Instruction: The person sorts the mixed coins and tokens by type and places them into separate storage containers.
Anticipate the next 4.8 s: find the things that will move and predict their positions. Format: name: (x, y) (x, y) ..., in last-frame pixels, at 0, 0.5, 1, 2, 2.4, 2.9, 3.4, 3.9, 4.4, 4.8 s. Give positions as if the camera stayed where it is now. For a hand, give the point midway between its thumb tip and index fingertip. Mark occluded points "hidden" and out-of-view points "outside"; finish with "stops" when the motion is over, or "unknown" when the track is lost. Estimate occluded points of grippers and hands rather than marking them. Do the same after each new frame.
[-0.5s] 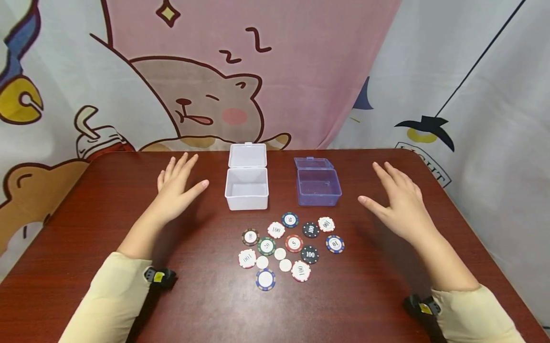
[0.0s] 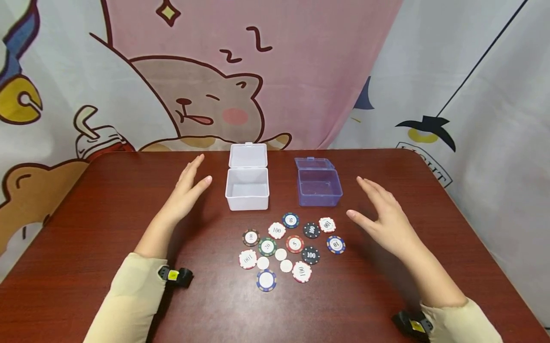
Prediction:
blue-rimmed 10 poker chip: (336, 245) (336, 245) (336, 245) (336, 244) (336, 244) (336, 245) (336, 246) (337, 247) (329, 238) (319, 229)
left hand: (213, 166) (218, 167) (223, 171) (233, 176) stops
right hand: (359, 195) (351, 211) (343, 225) (340, 245) (338, 247) (339, 246) (340, 247) (340, 247) (332, 239) (322, 231)

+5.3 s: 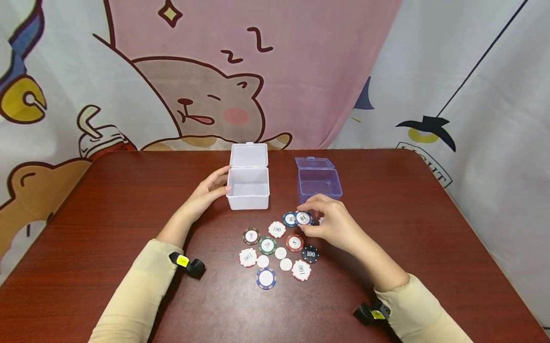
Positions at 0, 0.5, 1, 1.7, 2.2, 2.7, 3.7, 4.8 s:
blue-rimmed 10 poker chip: (303, 218) (286, 208) (272, 195) (261, 183) (257, 180) (258, 192) stops
right hand: (305, 219) (289, 209) (275, 196) (264, 184) (260, 181) (260, 182) (266, 191) (280, 216)

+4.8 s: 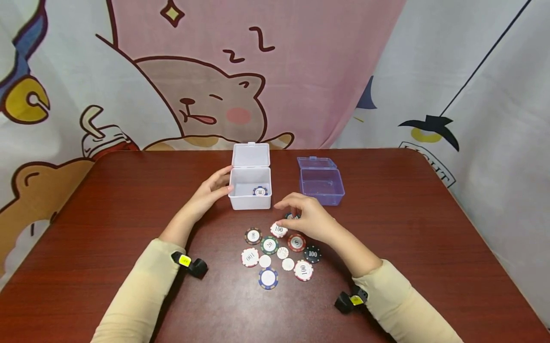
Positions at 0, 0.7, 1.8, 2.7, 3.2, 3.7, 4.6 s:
white 100 poker chip: (278, 230) (279, 229) (279, 230) (279, 225) (278, 214) (269, 197) (258, 180)
right hand: (282, 216) (283, 229) (282, 231) (282, 226) (281, 215) (273, 199) (263, 182)

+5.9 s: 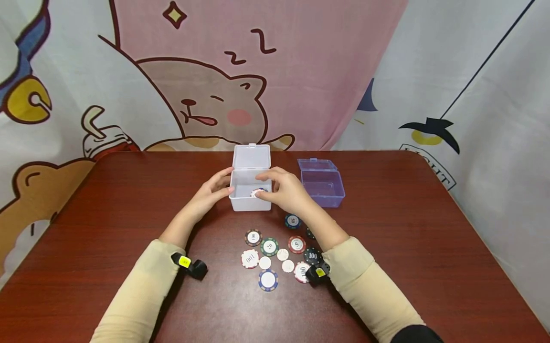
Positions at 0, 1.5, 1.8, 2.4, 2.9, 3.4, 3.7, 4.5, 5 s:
right hand: (262, 187) (256, 233) (256, 236) (255, 240) (256, 241) (254, 240) (254, 243) stops

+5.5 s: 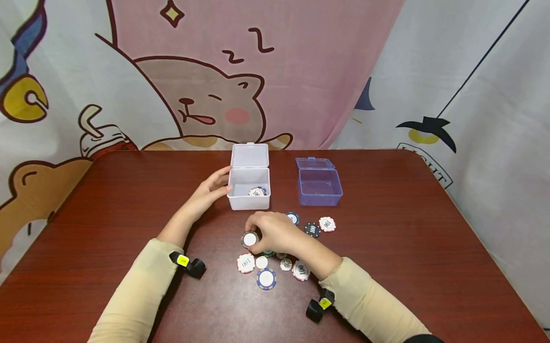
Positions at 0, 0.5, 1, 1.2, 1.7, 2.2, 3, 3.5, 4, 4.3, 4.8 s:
brown-rimmed poker chip: (249, 239) (250, 235) (254, 213) (255, 205) (257, 188) (256, 183) (247, 194) stops
right hand: (255, 242) (255, 239) (259, 215) (261, 207) (261, 189) (260, 184) (263, 182) (273, 205) (272, 232) (271, 244) (270, 249)

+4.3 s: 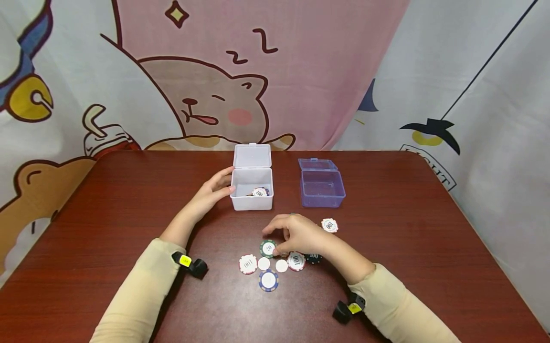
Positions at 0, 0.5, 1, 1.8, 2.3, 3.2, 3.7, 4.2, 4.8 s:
green-rimmed 20 poker chip: (268, 248) (269, 248) (270, 249) (271, 244) (269, 228) (263, 188) (260, 178) (258, 181) (258, 193)
right hand: (273, 245) (272, 249) (274, 253) (276, 246) (274, 230) (267, 189) (264, 179) stops

